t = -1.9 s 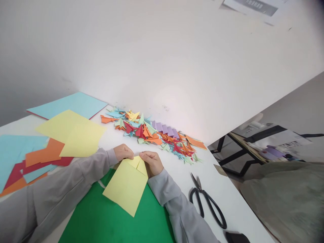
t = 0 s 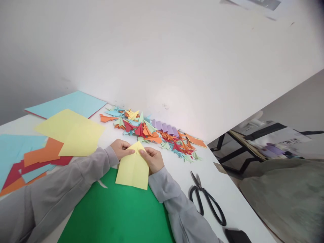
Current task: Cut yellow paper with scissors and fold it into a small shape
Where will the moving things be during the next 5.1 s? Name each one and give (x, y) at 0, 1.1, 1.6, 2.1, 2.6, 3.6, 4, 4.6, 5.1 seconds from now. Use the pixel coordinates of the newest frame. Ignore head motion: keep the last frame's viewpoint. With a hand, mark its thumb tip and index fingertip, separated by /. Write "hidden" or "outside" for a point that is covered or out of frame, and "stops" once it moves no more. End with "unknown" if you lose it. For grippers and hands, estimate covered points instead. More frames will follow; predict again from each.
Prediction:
small folded yellow paper: (133, 167) (137, 181) (137, 181) (135, 180) stops
left hand: (136, 153)/(133, 153) (133, 162)/(136, 161) (132, 163)/(138, 160) (133, 163)/(140, 159) (132, 163)/(141, 160) (133, 163)/(140, 158) stops
right hand: (140, 150)/(140, 152) (144, 163)/(147, 164) (145, 165)/(148, 167) (140, 174)/(138, 165) (138, 177)/(137, 166) (144, 176)/(138, 167) (142, 179)/(137, 168) stops

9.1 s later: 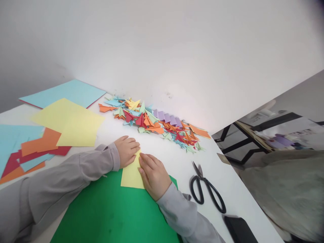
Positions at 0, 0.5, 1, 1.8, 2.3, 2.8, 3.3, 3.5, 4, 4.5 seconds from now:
small folded yellow paper: (134, 170) (133, 172) (133, 176) (139, 175) (132, 177) (136, 174) (137, 174) (137, 173) (133, 177) (135, 178)
left hand: (136, 155)/(141, 149) (138, 158)/(140, 149) (140, 159)/(140, 151) (140, 160)/(140, 151) (138, 161)/(140, 153) (140, 163)/(143, 152) stops
right hand: (141, 168)/(138, 158) (140, 168)/(138, 160) (137, 170)/(137, 159) (143, 192)/(147, 171) (131, 166)/(137, 153) (130, 183)/(138, 164) (131, 182)/(137, 165) (134, 182)/(139, 165) (131, 166)/(136, 152) (137, 178)/(140, 164)

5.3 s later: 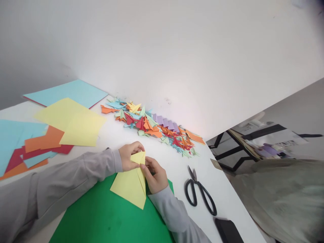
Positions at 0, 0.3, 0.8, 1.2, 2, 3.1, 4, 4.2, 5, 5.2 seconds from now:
small folded yellow paper: (132, 181) (136, 172) (137, 174) (136, 175) (137, 175) (137, 174) (137, 165) (137, 176) (132, 168) (132, 165)
left hand: (140, 165)/(144, 152) (143, 151)/(140, 148) (143, 150)/(139, 149) (142, 149)/(140, 150) (142, 147)/(139, 150) (141, 148)/(141, 149) (140, 148)/(136, 144) (141, 157)/(139, 154) (140, 142)/(135, 147) (137, 137)/(133, 142)
right hand: (143, 165)/(142, 158) (140, 155)/(140, 156) (140, 157)/(141, 160) (139, 157)/(140, 160) (140, 157)/(139, 159) (141, 155)/(141, 159) (146, 154)/(148, 158) (140, 159)/(140, 164) (142, 162)/(142, 167) (147, 165)/(148, 170)

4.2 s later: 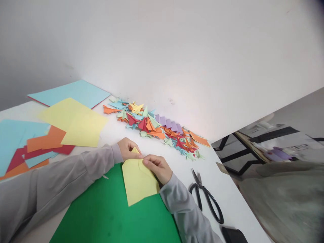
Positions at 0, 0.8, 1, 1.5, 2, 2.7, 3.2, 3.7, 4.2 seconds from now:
small folded yellow paper: (139, 178) (134, 170) (134, 166) (132, 178) (135, 175) (151, 161) (145, 147) (145, 149) (143, 150)
left hand: (143, 158)/(141, 155) (143, 143)/(137, 148) (139, 138)/(135, 142) (146, 151)/(135, 156) (144, 142)/(138, 148) (143, 154)/(146, 147) (141, 145)/(142, 141) (136, 147)/(139, 149) (135, 162)/(134, 166)
right hand: (143, 161)/(143, 165) (144, 163)/(145, 169) (150, 167)/(151, 172) (136, 161)/(138, 168) (137, 161)/(140, 166) (160, 148)/(161, 141) (149, 162)/(143, 152) (145, 161)/(139, 159) (144, 162)/(143, 159)

